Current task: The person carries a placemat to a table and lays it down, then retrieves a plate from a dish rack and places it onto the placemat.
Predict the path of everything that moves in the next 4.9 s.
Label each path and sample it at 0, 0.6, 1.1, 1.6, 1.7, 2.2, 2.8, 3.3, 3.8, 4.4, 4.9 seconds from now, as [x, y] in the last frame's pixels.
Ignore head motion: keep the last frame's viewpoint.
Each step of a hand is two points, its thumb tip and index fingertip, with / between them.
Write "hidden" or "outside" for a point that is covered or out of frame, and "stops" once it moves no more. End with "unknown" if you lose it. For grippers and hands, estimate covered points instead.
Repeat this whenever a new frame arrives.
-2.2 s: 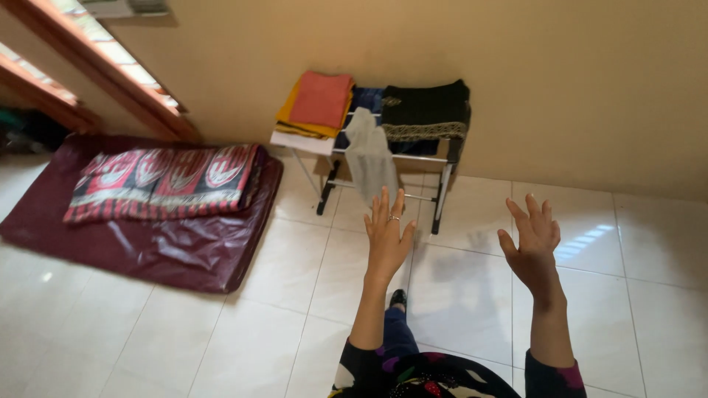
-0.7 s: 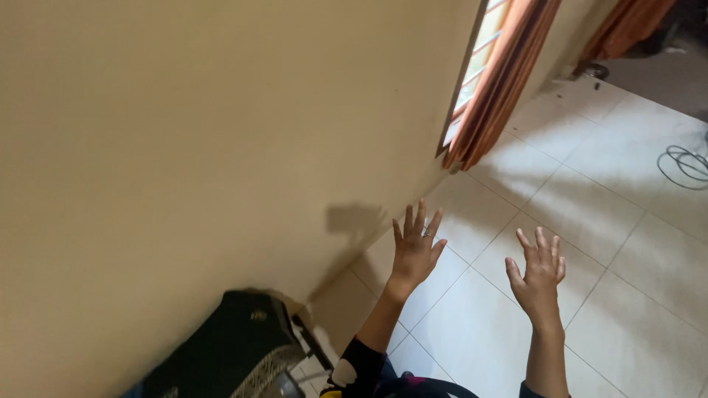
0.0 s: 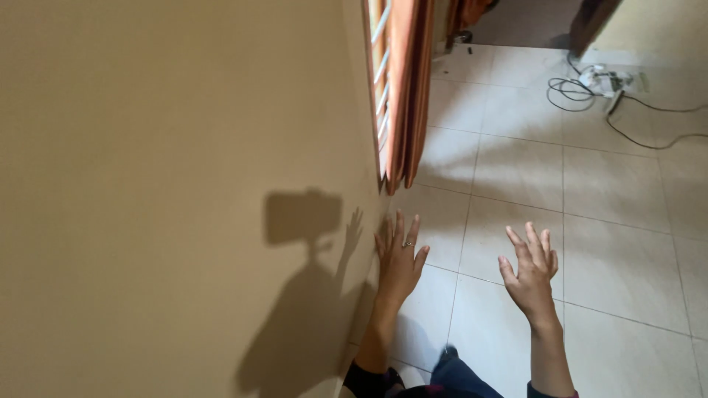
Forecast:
left hand: [428, 247]/[417, 218] [466, 142]/[460, 115] [478, 82]/[475, 58] [482, 31]/[482, 13] [483, 27]/[482, 10] outside outside outside outside outside outside
right hand: [499, 258]/[508, 230] [524, 155]/[533, 131] [530, 93]/[540, 73] [521, 39]/[529, 24] [525, 31]/[533, 16] outside outside outside outside outside outside

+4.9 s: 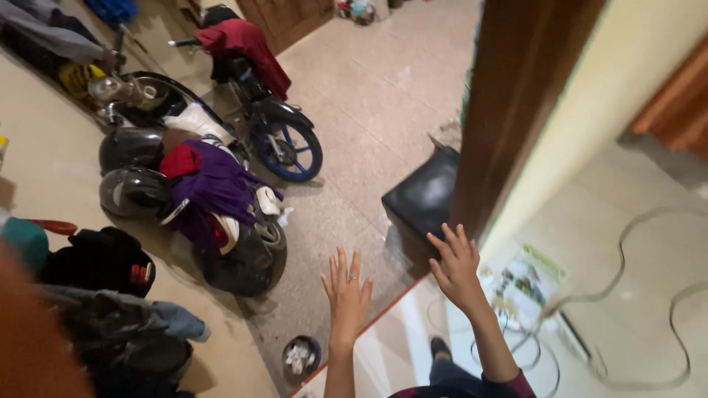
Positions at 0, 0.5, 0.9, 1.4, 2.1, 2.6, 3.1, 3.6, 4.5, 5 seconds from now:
left hand: [371, 281]/[356, 251] [336, 226]/[318, 206] [264, 201]/[245, 183] [223, 176]/[204, 160] [247, 90]/[234, 77] [271, 48]/[266, 33] [282, 20]/[275, 8] [289, 4]/outside outside outside
right hand: [431, 261]/[430, 236] [397, 197]/[393, 177] [320, 177]/[315, 159] [281, 144]/[276, 127] [285, 77]/[281, 63] [300, 48]/[301, 36] [312, 15]/[312, 5] outside outside outside

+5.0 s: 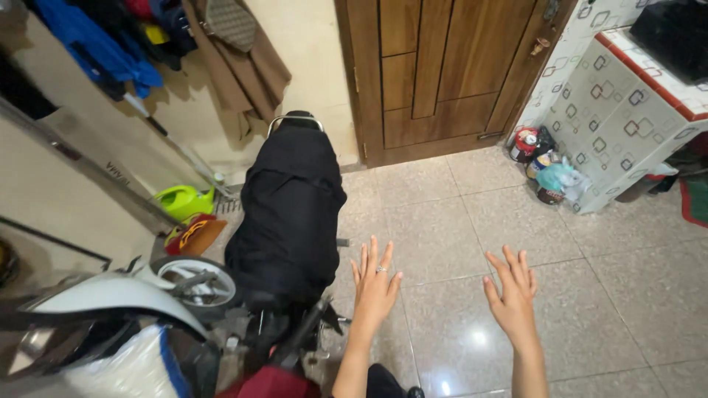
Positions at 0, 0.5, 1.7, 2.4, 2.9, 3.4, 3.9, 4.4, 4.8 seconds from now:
left hand: [400, 275]/[390, 244] [417, 171]/[413, 146] [568, 80]/[577, 59] [664, 47]/[682, 29] outside outside outside outside outside
right hand: [484, 280]/[489, 256] [484, 185]/[491, 165] [625, 93]/[641, 80] [704, 65]/outside outside outside outside outside outside

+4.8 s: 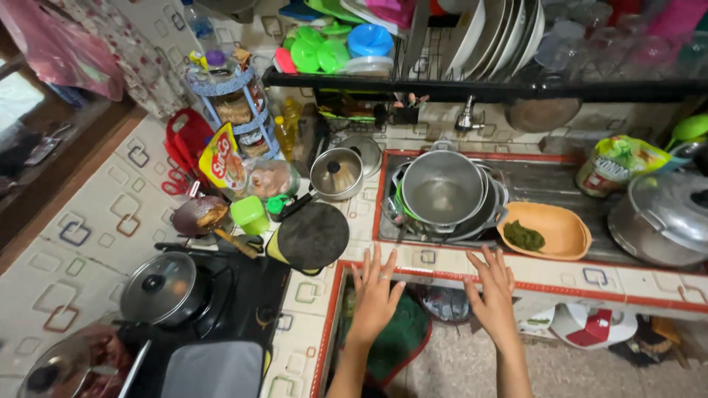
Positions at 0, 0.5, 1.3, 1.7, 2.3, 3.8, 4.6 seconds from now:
white plate with flower print: [466, 36] [466, 36] [466, 36] [465, 34] [513, 86] outside outside
left hand: [402, 283]/[394, 251] [418, 195]/[413, 166] [428, 84]/[424, 54] [432, 88]/[428, 58] [444, 80]/[439, 49] outside outside
right hand: [466, 280]/[470, 255] [455, 196]/[461, 171] [451, 45]/[477, 14] [464, 38]/[480, 4] [519, 85]/[544, 65] outside outside

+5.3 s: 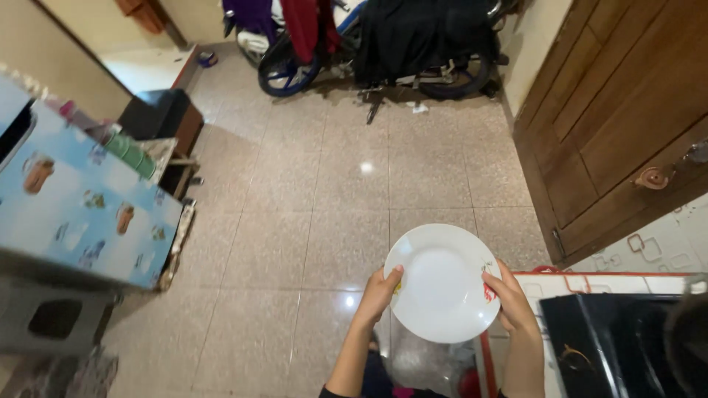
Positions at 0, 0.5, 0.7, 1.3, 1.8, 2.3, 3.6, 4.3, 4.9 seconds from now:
white plate with flower print: [442, 283] [389, 195] [399, 184] [454, 112] [493, 84] [520, 35] outside outside outside
left hand: [400, 267]/[408, 270] [352, 182]/[362, 185] [366, 168]/[374, 174] [423, 100]/[428, 108] [466, 67]/[469, 77] [495, 20]/[497, 32] outside outside outside
right hand: [485, 275]/[482, 257] [425, 195]/[426, 186] [435, 181]/[434, 175] [488, 106]/[485, 103] [526, 83]/[528, 81] [551, 30]/[553, 30] outside outside outside

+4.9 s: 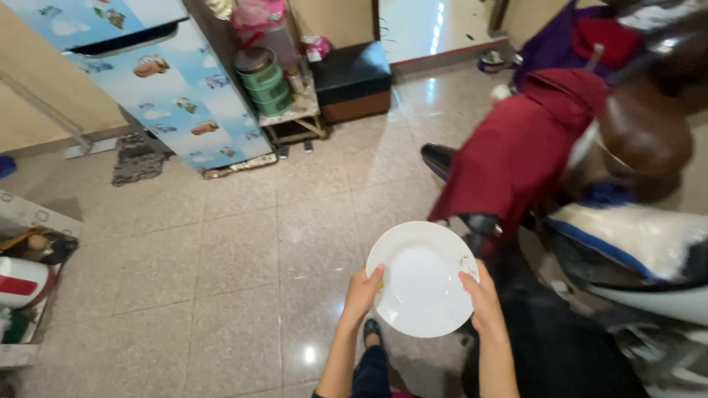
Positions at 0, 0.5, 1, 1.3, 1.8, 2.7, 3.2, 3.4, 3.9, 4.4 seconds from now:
white plate with flower print: [423, 279] [359, 189] [361, 121] [378, 94] [381, 34] outside outside outside outside outside
left hand: [381, 267]/[386, 274] [321, 182]/[329, 190] [328, 114]/[334, 119] [348, 90]/[354, 98] [355, 25]/[360, 37] outside outside outside outside outside
right hand: [460, 273]/[459, 259] [391, 183]/[392, 174] [387, 112]/[387, 107] [403, 85]/[404, 80] [403, 28]/[406, 25] outside outside outside outside outside

